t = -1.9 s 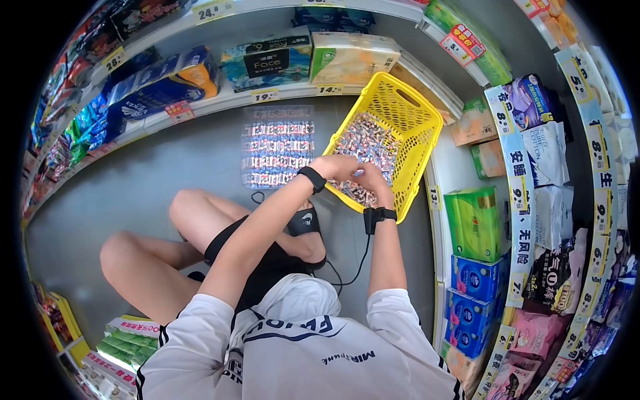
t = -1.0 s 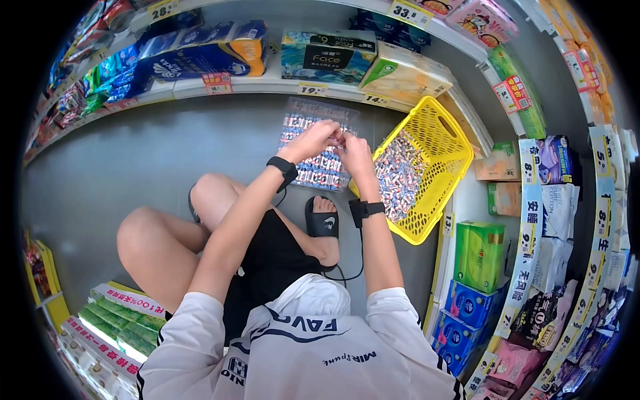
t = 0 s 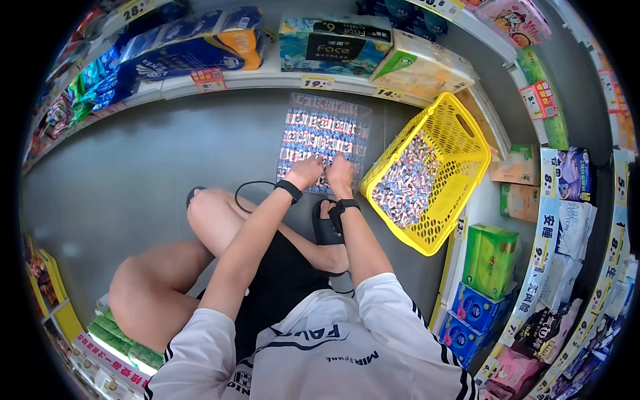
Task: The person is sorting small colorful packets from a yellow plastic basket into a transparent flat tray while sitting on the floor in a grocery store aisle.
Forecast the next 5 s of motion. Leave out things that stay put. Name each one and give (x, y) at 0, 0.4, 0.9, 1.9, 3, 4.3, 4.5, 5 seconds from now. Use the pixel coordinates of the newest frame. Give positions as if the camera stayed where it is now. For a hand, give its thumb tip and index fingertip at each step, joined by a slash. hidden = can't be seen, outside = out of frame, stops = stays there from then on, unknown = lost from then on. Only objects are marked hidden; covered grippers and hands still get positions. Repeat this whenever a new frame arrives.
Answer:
left hand: (316, 170)/(319, 162) (312, 173)/(318, 161) (311, 174)/(318, 160) (312, 176)/(323, 161) (363, 184)/(365, 181) (391, 204)/(388, 202) (391, 207)/(388, 205) (392, 203)/(402, 202)
right hand: (329, 163)/(337, 158) (326, 165)/(335, 157) (327, 162)/(335, 156) (331, 162)/(334, 159) (332, 213)/(332, 209) (399, 206)/(394, 198) (401, 205)/(394, 198) (411, 199)/(401, 189)

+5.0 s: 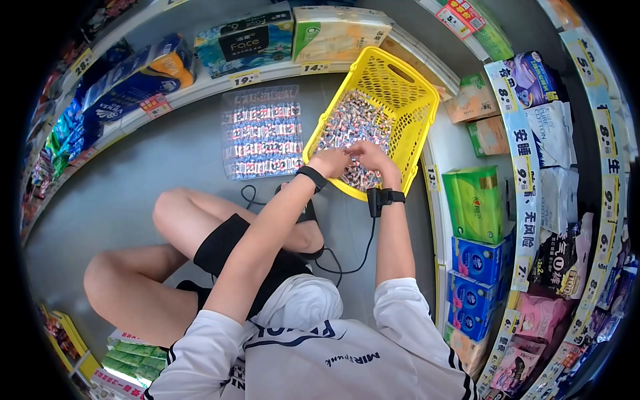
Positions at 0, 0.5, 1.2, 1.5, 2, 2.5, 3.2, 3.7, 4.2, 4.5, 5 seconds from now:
small blue and white wrapped candy: (349, 153) (347, 132) (328, 123) (318, 127) (292, 131) (273, 134) (278, 141) (279, 144) stops
left hand: (339, 164)/(352, 162) (340, 142)/(346, 138) (313, 129)/(325, 125) (303, 129)/(316, 124) (287, 129)/(297, 124) (259, 133)/(266, 125) (262, 151)/(274, 140) (265, 155)/(276, 145) (268, 156)/(274, 150) stops
right hand: (359, 157)/(346, 149) (355, 136)/(351, 127) (334, 128)/(329, 116) (318, 133)/(315, 120) (290, 129)/(299, 125) (276, 141)/(278, 135) (280, 141)/(284, 142) (282, 144)/(281, 142) (279, 145)/(279, 142) stops

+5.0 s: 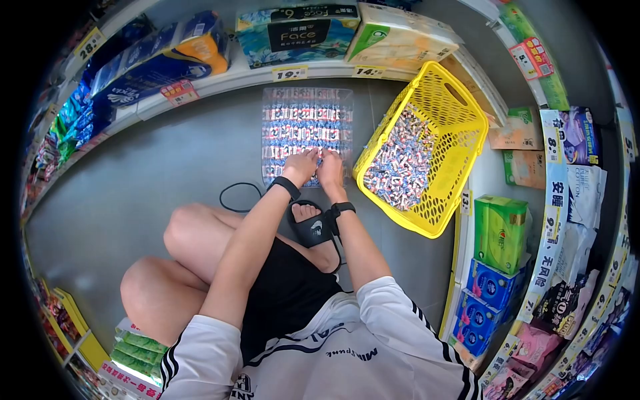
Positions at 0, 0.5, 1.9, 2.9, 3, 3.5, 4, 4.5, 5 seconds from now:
small blue and white wrapped candy: hidden hidden hidden hidden hidden (396, 156) (415, 162) (395, 161) (352, 162)
left hand: (306, 167)/(314, 151) (316, 149)/(319, 146) (393, 172)/(393, 168) (388, 183)/(385, 180) (386, 185)/(383, 182) (395, 178)/(395, 172) (400, 169)/(405, 168) (368, 165)/(378, 161) (339, 162)/(343, 148)
right hand: (323, 158)/(323, 146) (324, 174)/(321, 168) (410, 165)/(402, 154) (379, 168)/(375, 155) (379, 168)/(375, 155) (393, 158)/(389, 152) (410, 157)/(405, 148) (391, 165)/(396, 155) (354, 165)/(360, 156)

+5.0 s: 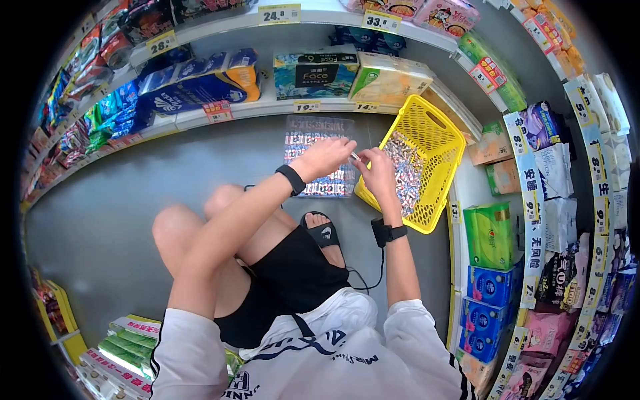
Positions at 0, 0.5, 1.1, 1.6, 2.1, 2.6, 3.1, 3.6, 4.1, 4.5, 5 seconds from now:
small blue and white wrapped candy: (355, 157) (342, 151) (330, 160) (332, 170) (333, 173) (333, 171) (332, 171) (333, 171) hidden hidden hidden
left hand: (346, 157)/(348, 146) (334, 152)/(334, 147) (322, 159)/(324, 154) (323, 172)/(328, 164) (318, 176)/(330, 164) (320, 181)/(331, 171) (318, 182)/(330, 171) (318, 183)/(331, 168) (326, 162)/(336, 159) (369, 161)/(372, 160) (386, 186)/(388, 186)
right hand: (357, 160)/(361, 153) (342, 157)/(346, 151) (331, 165)/(335, 161) (331, 177)/(332, 177) (335, 172)/(336, 177) (336, 172)/(337, 171) (335, 172)/(336, 170) (336, 174)/(339, 170) (332, 182)/(332, 174) (359, 189)/(359, 185) (401, 189)/(398, 182)

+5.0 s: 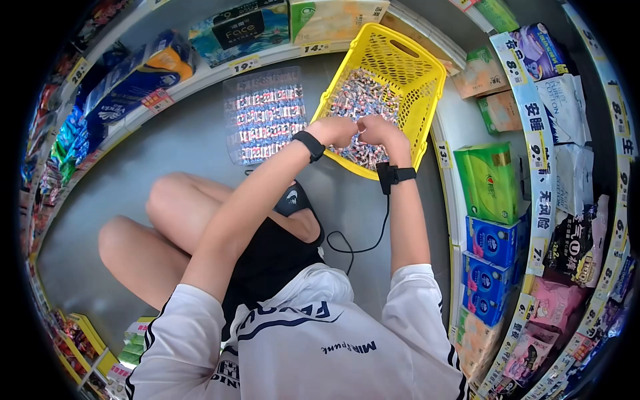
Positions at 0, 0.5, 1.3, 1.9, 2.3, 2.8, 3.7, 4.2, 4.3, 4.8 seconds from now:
small blue and white wrapped candy: hidden hidden hidden (363, 136) (362, 139) (340, 126) (277, 106) (279, 122) (283, 124) (286, 127)
left hand: (344, 136)/(348, 135) (341, 151)/(345, 149) (352, 152)/(346, 152) (354, 148)/(355, 148) (353, 147)/(352, 133) (321, 130)/(329, 125) (268, 111)/(274, 101) (261, 120)/(265, 103) (262, 127)/(269, 110) (278, 138)/(281, 128)
right hand: (363, 136)/(359, 128) (365, 153)/(351, 141) (357, 145)/(350, 144) (357, 148)/(351, 143) (357, 147)/(355, 140) (336, 133)/(341, 128) (276, 109)/(283, 108) (278, 121)/(282, 122) (283, 127)/(286, 125) (289, 126)/(292, 128)

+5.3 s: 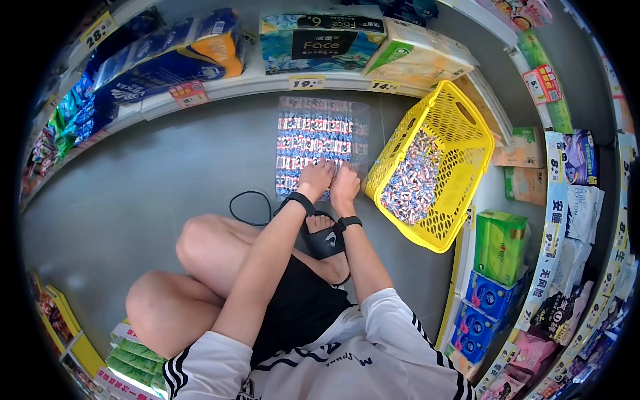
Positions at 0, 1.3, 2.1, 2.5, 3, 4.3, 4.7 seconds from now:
left hand: (325, 178)/(332, 164) (336, 162)/(344, 154) (418, 195)/(423, 192) (407, 198)/(409, 193) (403, 199)/(398, 192) (409, 201)/(407, 195) (408, 196)/(412, 189)
right hand: (339, 168)/(344, 168) (342, 186)/(343, 171) (427, 200)/(424, 196) (412, 191)/(408, 187) (417, 171)/(398, 189) (407, 194)/(403, 195) (404, 203)/(407, 194)

